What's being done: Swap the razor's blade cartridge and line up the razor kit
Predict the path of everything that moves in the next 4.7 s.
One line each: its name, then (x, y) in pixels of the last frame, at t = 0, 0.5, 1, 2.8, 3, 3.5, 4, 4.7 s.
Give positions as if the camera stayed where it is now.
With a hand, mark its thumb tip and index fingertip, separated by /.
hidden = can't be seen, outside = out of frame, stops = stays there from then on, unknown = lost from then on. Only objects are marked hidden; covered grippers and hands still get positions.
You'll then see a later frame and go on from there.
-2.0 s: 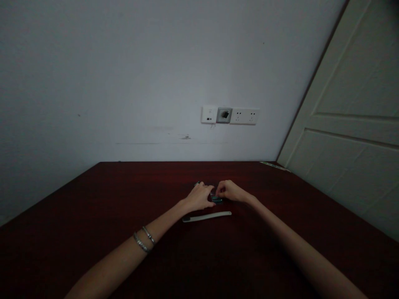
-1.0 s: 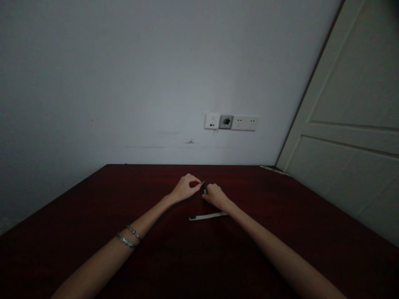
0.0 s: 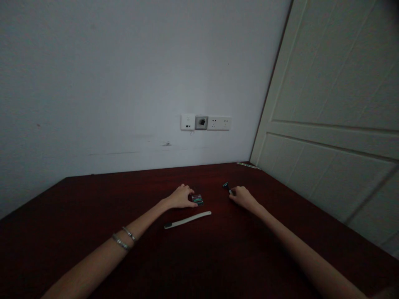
white toothbrush: (188, 219) (188, 219) (188, 219) (196, 208) (198, 205) (212, 194) (254, 191) (252, 193)
clear case with teal blade cartridges: (197, 199) (197, 199) (211, 204) (242, 194) stops
left hand: (198, 207)/(195, 197) (196, 207)/(193, 200) (209, 214)/(206, 204) (193, 207)/(191, 207) (197, 204)/(195, 204) (215, 198)/(214, 197) (198, 188)/(198, 183) (180, 188)/(178, 187)
right hand: (231, 196)/(231, 197) (232, 192)/(230, 191) (217, 215)/(209, 200) (206, 210)/(206, 212) (203, 209)/(206, 211) (222, 207)/(223, 210) (259, 198)/(261, 204) (257, 199)/(259, 199)

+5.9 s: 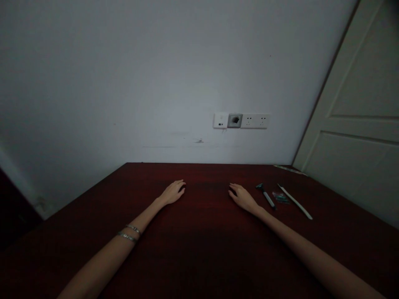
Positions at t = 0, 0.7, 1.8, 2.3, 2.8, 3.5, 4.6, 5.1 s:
black and grey razor handle: (268, 199) (268, 199) (268, 199) (268, 197) (254, 194) (230, 188) (214, 201) (213, 201)
dark razor blade cartridge: (259, 186) (259, 186) (259, 186) (259, 184) (244, 180) (221, 172) (213, 189) (213, 188)
left hand: (185, 189)/(186, 185) (184, 188)/(185, 185) (184, 188)/(185, 185) (183, 188)/(185, 184) (197, 186)/(200, 186) (229, 180)/(226, 190) (214, 196)/(211, 197) (210, 182)/(205, 189)
right hand: (230, 191)/(229, 185) (231, 191)/(229, 186) (270, 191)/(270, 194) (270, 201)/(273, 203) unknown

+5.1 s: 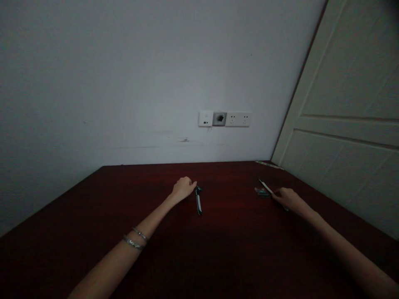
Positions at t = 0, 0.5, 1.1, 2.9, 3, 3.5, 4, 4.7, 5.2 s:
white toothbrush: (273, 194) (266, 186) (207, 180) hidden (185, 203) stops
clear case with teal blade cartridges: (261, 192) (261, 192) (261, 192) hidden hidden (263, 192) (262, 193) (212, 196) (211, 196)
left hand: (196, 182)/(192, 190) (192, 176)/(192, 182) (203, 175)/(204, 183) unknown
right hand: (273, 195)/(275, 199) (265, 189)/(266, 194) (210, 187)/(212, 187) (224, 179)/(221, 175) (233, 178)/(230, 171) (270, 196)/(260, 179) (267, 198)/(260, 181) (218, 201)/(210, 183) (218, 203)/(210, 185)

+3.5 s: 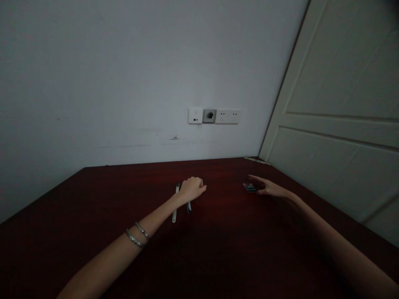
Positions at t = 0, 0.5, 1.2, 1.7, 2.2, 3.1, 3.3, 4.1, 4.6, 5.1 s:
clear case with teal blade cartridges: (251, 188) (250, 189) (201, 194) stops
left hand: (205, 186)/(200, 190) (213, 185)/(210, 188) (163, 175)/(162, 180) (155, 180)/(156, 183) (148, 181)/(147, 178) (149, 183)/(148, 181) (148, 183)/(148, 181) (148, 183)/(148, 181) (154, 178)/(155, 179) (192, 196)/(185, 198)
right hand: (257, 191)/(248, 175) (255, 193)/(248, 177) (208, 199)/(200, 182) (208, 201)/(200, 184) (222, 182)/(219, 174) (227, 183)/(221, 179) stops

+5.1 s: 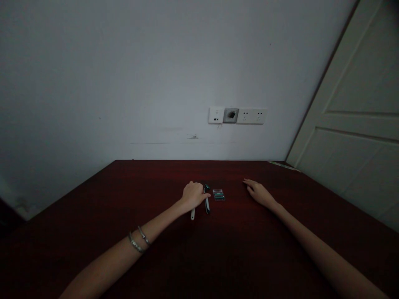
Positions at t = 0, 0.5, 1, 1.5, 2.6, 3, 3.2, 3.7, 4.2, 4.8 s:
black and grey razor handle: (207, 202) (207, 201) (204, 185) (213, 185) (218, 194) (219, 199) (219, 200) (219, 200) (220, 198) (223, 190)
dark razor blade cartridge: (208, 187) (207, 186) (205, 171) (217, 169) (218, 175) (213, 181) (212, 183) (210, 185) (203, 184) (210, 194)
left hand: (210, 195)/(203, 197) (209, 199)/(203, 200) (206, 185)/(201, 190) (214, 186)/(210, 190) (206, 163)/(212, 170) (208, 167)/(220, 175) (208, 169)/(222, 175) (208, 170)/(223, 175) (201, 170)/(212, 175) (199, 165)/(208, 170)
right hand: (247, 187)/(242, 182) (248, 187)/(242, 182) (247, 180)/(242, 172) (221, 179)/(216, 178) (215, 184)/(216, 190) (218, 186)/(216, 197) (217, 188)/(216, 198) (216, 188)/(218, 198) (219, 185)/(218, 196) (222, 178)/(215, 182)

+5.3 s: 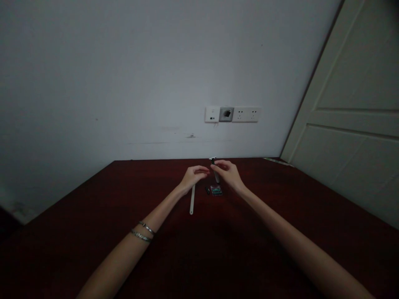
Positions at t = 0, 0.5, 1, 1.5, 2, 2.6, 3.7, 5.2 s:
black and grey razor handle: (216, 172) (207, 171) (206, 166) (209, 171) (207, 168) (201, 174) stops
white toothbrush: (193, 197) (193, 197) (193, 197) (187, 198) (201, 184) (227, 161) (215, 165) (217, 165)
left hand: (209, 175)/(210, 172) (210, 172)/(210, 170) (209, 168)/(209, 168) (211, 171)/(211, 171) (209, 169)/(209, 170) (203, 176)/(203, 173) (201, 179)/(202, 177) (200, 179)/(202, 176)
right hand: (212, 166)/(213, 165) (214, 165)/(214, 165) (193, 197)/(196, 192) (185, 194)/(189, 194) (200, 183)/(201, 175) (231, 168)/(227, 157) (230, 171)/(219, 161) (229, 172)/(218, 162)

